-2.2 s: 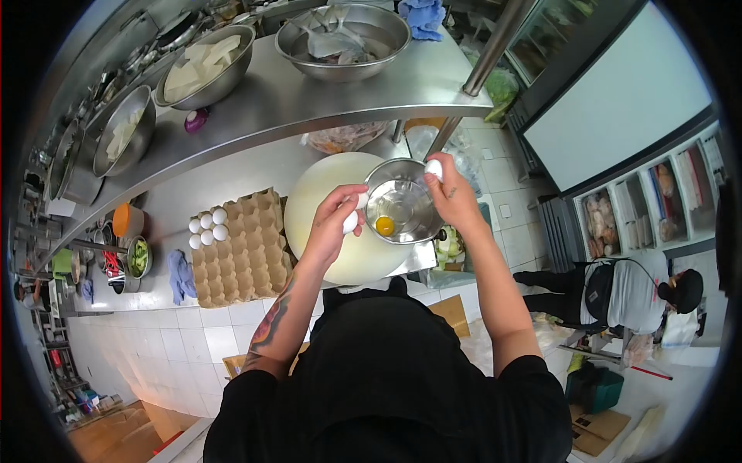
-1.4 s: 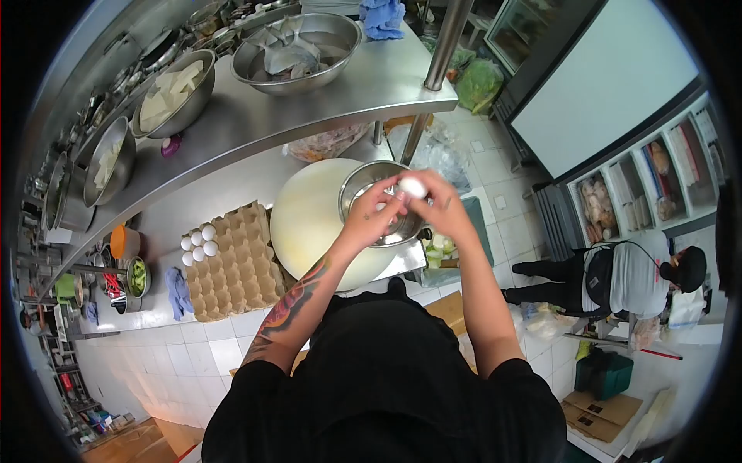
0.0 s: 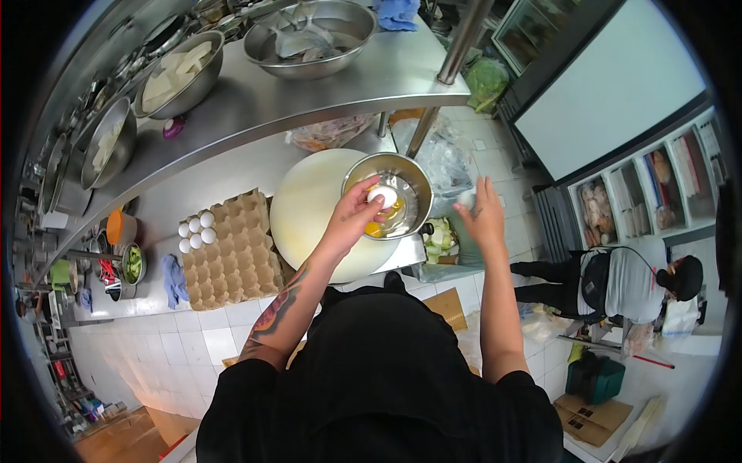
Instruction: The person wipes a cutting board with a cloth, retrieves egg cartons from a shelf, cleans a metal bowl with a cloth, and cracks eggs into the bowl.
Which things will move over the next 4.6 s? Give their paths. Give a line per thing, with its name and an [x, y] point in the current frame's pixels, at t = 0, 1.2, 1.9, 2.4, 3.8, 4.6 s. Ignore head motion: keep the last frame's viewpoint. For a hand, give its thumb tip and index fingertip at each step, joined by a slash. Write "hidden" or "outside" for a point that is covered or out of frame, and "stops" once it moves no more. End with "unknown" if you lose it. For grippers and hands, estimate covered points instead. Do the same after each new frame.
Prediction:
white egg: [383, 197] [399, 172] hidden hidden hidden hidden
white egg: [208, 235] [208, 235] [208, 235] [204, 238] [417, 161] hidden
white egg: [206, 219] [206, 219] [206, 219] [206, 219] [206, 217] [395, 175]
left hand: [381, 197]/[379, 180] [310, 217]/[327, 210] [294, 286]/[303, 274] [189, 255]/[188, 236] [204, 231]/[206, 213] [394, 172]/[396, 174]
right hand: [465, 202]/[482, 177] [395, 178]/[406, 161] [478, 187]/[485, 173] [209, 245]/[200, 233] [410, 164]/[414, 153] [458, 193]/[474, 166]

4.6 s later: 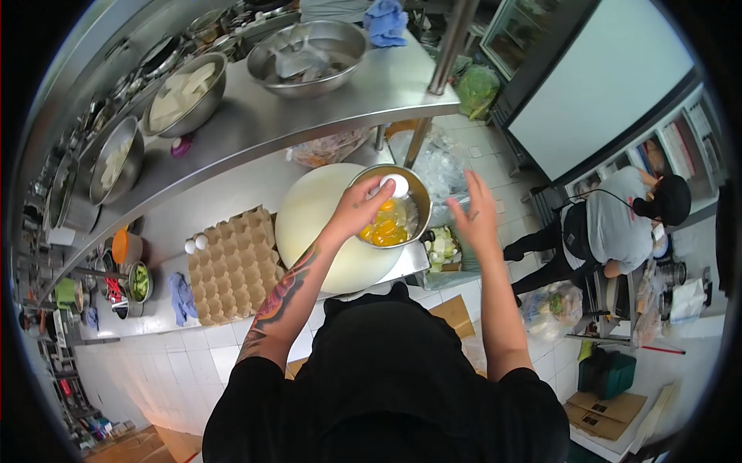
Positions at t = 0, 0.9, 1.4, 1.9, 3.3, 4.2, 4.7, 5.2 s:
white egg: [394, 185] [421, 168] [426, 171] hidden hidden hidden hidden hidden
white egg: hidden [343, 211] [355, 200] [413, 184] hidden hidden hidden hidden
white egg: hidden [328, 232] [348, 226] [389, 215] [392, 202] [407, 169] [459, 173] hidden
left hand: [393, 182]/[395, 184] [336, 204]/[349, 205] [352, 198]/[356, 181] [400, 191]/[401, 180] [384, 198]/[387, 186] [309, 219]/[319, 210] [361, 263]/[371, 252] [180, 255]/[175, 234]
right hand: [455, 199]/[468, 171] [413, 167]/[414, 158] [416, 178]/[427, 163] [411, 199]/[407, 171] [437, 204]/[450, 173] [403, 173]/[408, 160] [450, 174]/[459, 159] [275, 228]/[265, 210]

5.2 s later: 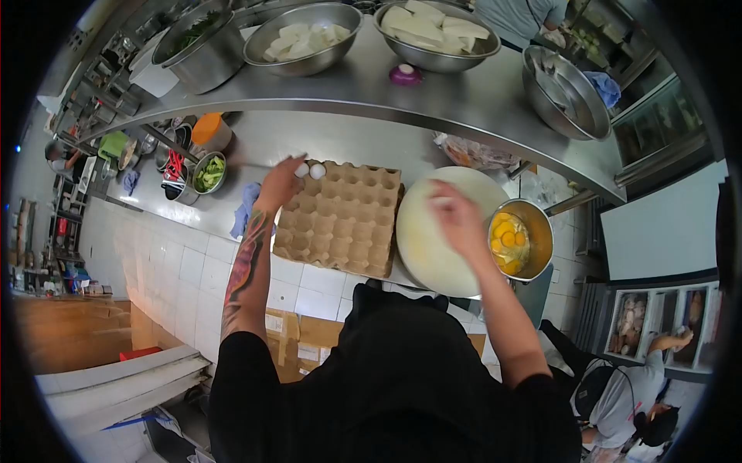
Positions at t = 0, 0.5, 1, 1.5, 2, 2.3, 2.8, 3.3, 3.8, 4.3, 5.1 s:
brown cardboard egg tray: [339, 218] [337, 217] [326, 181] [270, 150] [285, 147] stops
white egg: [318, 171] [333, 157] [581, 230] [545, 225] [530, 226] [573, 260] hidden hidden hidden hidden hidden
white egg: [301, 170] [285, 180] [272, 189] [262, 195] [334, 178] [521, 234] [583, 221] [566, 229] [588, 241] hidden hidden
white egg: hidden hidden [366, 264] [366, 264] [366, 264] [366, 264] [366, 264] [366, 264] [366, 264] [366, 264] [539, 243]
left hand: [291, 172]/[300, 150] [265, 178]/[277, 181] [272, 184]/[276, 187] [258, 175]/[261, 181] [326, 172]/[331, 164] [514, 227]/[519, 221] [526, 228]/[525, 225] [442, 222]/[449, 218] [450, 271]/[458, 267] [342, 270]/[353, 257] [331, 252]/[315, 253]
right hand: [433, 208]/[431, 186] [324, 161]/[327, 148] [585, 221]/[581, 211] [543, 224]/[547, 216] [531, 233]/[540, 223] [576, 259]/[590, 250] [588, 219]/[585, 212] [562, 227]/[567, 220] [578, 237]/[589, 230] [425, 260]/[427, 245] [554, 246]/[543, 223]

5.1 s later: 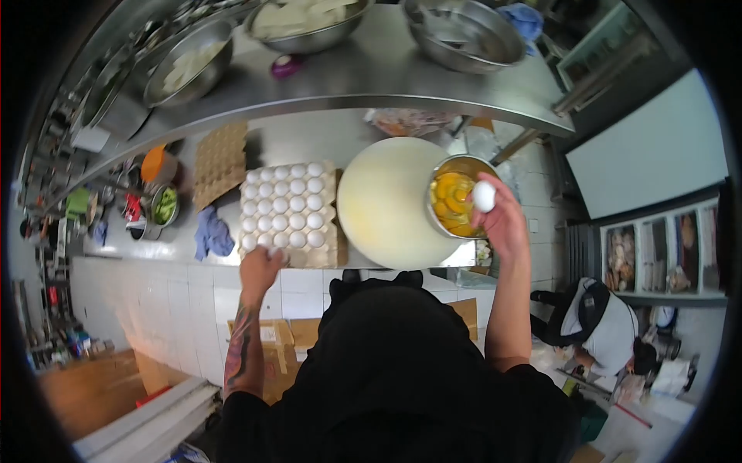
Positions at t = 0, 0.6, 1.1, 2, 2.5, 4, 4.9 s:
white egg: [483, 196] [516, 171] [485, 175] hidden hidden hidden hidden
white egg: [276, 252] [265, 259] [266, 258] [473, 203] [533, 166] hidden hidden
white egg: hidden [251, 247] [250, 249] [448, 198] [423, 203] [526, 171] [496, 173]
white egg: hidden hidden [255, 265] [442, 207] [413, 212] [462, 219] [405, 208]
left hand: [280, 253]/[267, 257] [262, 271]/[261, 251] [268, 269]/[258, 253] [458, 207]/[455, 193] [438, 208]/[438, 199] [485, 195]/[480, 183] [397, 196]/[409, 192]
right hand: [497, 195]/[481, 174] [515, 168]/[513, 161] [481, 181]/[490, 166] [478, 219]/[488, 185] [538, 158]/[532, 154] [519, 172]/[512, 160] [493, 179]/[502, 166]

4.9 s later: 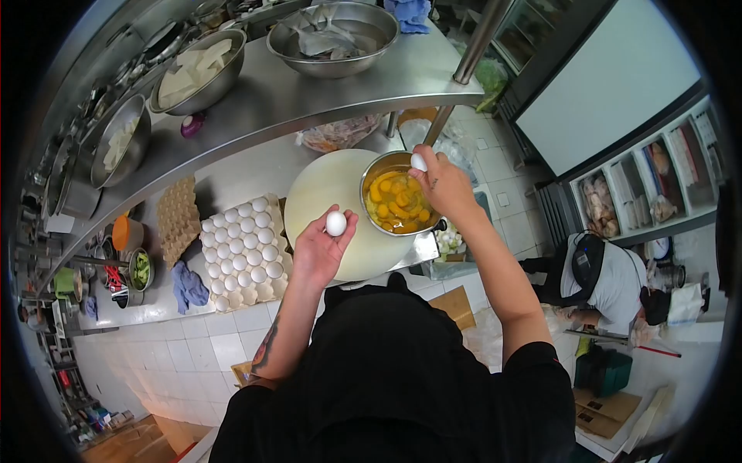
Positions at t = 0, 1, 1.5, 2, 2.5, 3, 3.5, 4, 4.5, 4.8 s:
white egg: [336, 222] [455, 141] [420, 162] [473, 199] hidden hidden hidden hidden hidden hidden
white egg: [274, 270] [274, 270] [274, 270] [274, 270] [264, 268] [418, 182] [452, 153] [413, 167] hidden hidden
white egg: [259, 274] [259, 274] [259, 274] [259, 274] [259, 274] [259, 274] [248, 269] [315, 224] [400, 198] [439, 174]
white egg: hidden hidden hidden [213, 304] [207, 305] [217, 294] [231, 281] [298, 254] [381, 216] [396, 214]
left hand: [324, 213]/[338, 206] [363, 215]/[368, 199] [319, 236]/[329, 223] [330, 295]/[336, 283] [217, 303]/[208, 302] [263, 286]/[258, 268] [250, 276]/[240, 265] [306, 230]/[311, 218] [399, 200]/[397, 182] [406, 192]/[406, 180]
right hand: [417, 169]/[424, 153] [457, 131]/[449, 128] [415, 170]/[419, 153] [488, 189]/[496, 173] [272, 281]/[258, 269] [425, 171]/[412, 162] [447, 149]/[444, 143] [406, 176]/[411, 159] [478, 184]/[491, 160] [435, 181]/[435, 153]

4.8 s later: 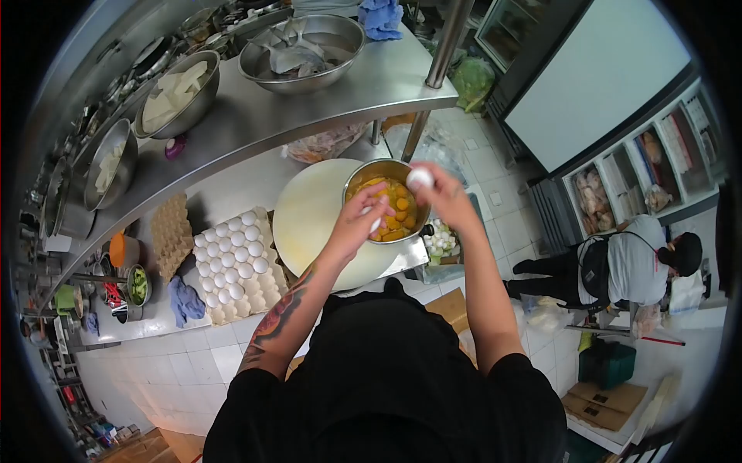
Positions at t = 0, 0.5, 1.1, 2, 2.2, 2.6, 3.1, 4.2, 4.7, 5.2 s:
white egg: [420, 179] [431, 159] [439, 166] hidden hidden hidden hidden hidden hidden hidden
white egg: [373, 223] [318, 242] [336, 232] [443, 143] [419, 162] [398, 172] hidden hidden hidden hidden
white egg: [260, 265] [260, 265] [260, 265] [260, 265] [260, 265] [260, 265] [260, 265] [422, 182] [440, 151] [400, 177]
left hand: [386, 201]/[386, 187] [325, 218]/[333, 211] [328, 229]/[346, 218] [347, 227]/[355, 214] [300, 240]/[313, 230] [299, 258]/[308, 247] [235, 311]/[231, 295] [216, 281]/[212, 266] [250, 275]/[254, 258] [257, 268]/[249, 252]
right hand: [415, 187]/[414, 159] [423, 156]/[423, 151] [423, 177]/[431, 160] [436, 138]/[432, 132] [417, 161]/[417, 151] [400, 179]/[404, 160] [423, 197]/[428, 178] [422, 174]/[408, 165] [434, 144]/[430, 139] [392, 183]/[395, 168]

